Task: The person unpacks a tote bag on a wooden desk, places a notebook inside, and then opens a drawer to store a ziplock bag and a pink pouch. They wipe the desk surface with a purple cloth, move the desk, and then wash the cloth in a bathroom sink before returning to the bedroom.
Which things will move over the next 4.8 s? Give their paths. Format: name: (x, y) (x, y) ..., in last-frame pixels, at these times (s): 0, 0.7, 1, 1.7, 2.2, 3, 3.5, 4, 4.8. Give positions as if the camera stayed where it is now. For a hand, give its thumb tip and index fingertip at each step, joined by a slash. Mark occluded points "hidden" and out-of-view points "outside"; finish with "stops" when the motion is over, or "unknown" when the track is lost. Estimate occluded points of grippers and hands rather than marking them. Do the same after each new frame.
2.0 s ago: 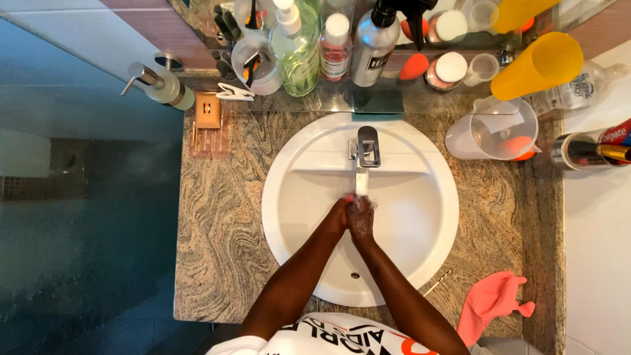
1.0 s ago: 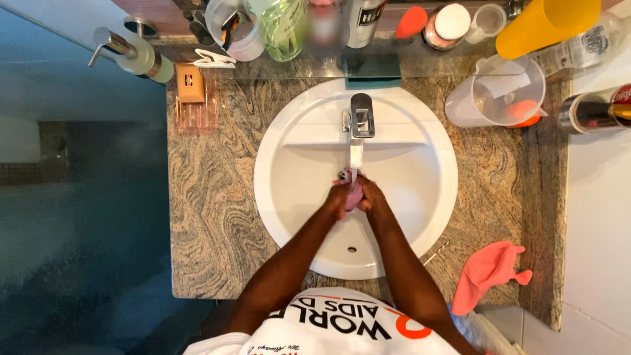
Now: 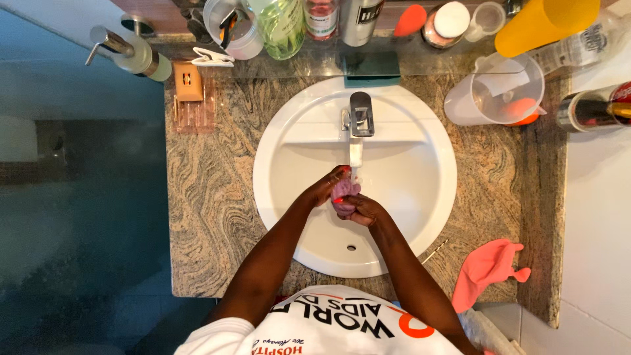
purple cloth: (344, 196) (345, 203) (346, 218) (348, 264) (350, 251) (353, 234) (383, 230) (337, 242) (268, 277)
chrome faucet lever: (361, 113) (361, 113) (361, 113) (361, 113) (361, 113) (361, 113) (357, 129) (355, 136) (355, 136)
left hand: (345, 172)/(350, 169) (358, 188)/(365, 186) (336, 182)/(343, 183) (342, 182)/(355, 194) (371, 210)/(382, 213) (350, 181)/(332, 158) (351, 181)/(360, 156) (318, 201)/(317, 198) (245, 206)/(254, 210)
right hand: (343, 198)/(338, 197) (334, 215)/(335, 214) (324, 215)/(330, 218) (354, 250)/(334, 256) (329, 230)/(335, 230) (344, 229)/(352, 222) (365, 224)/(383, 211) (364, 231)/(364, 217) (344, 235)/(340, 227)

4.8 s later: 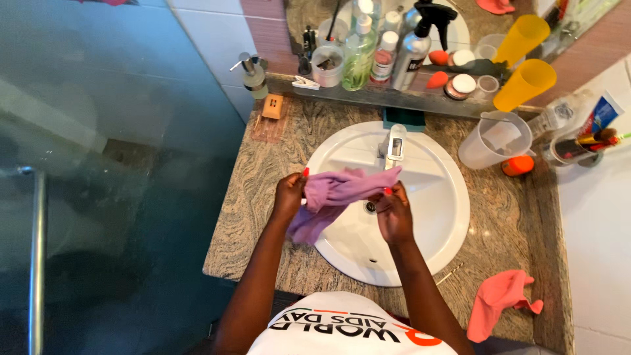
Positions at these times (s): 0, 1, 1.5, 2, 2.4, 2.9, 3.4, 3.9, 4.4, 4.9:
purple cloth: (333, 194) (313, 213) (303, 191) (288, 190) (268, 182) (265, 199) hidden hidden hidden hidden
left hand: (307, 176)/(310, 183) (297, 180)/(307, 178) (302, 192)/(302, 185) (287, 186)/(279, 180) (287, 201)/(263, 178) (372, 327)/(391, 319) outside outside outside outside
right hand: (386, 192)/(383, 185) (301, 194)/(301, 177) (304, 185)/(299, 188) (298, 202)/(288, 196) (344, 235)/(353, 226) (378, 332)/(400, 326) outside outside outside outside

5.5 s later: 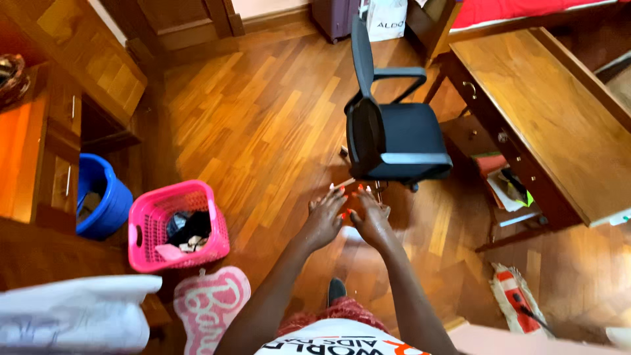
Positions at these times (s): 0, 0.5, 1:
left hand: (339, 218)/(343, 196) (355, 88)/(338, 75) (364, 80)/(355, 64)
right hand: (351, 213)/(357, 194) (380, 112)/(378, 122) (372, 106)/(372, 109)

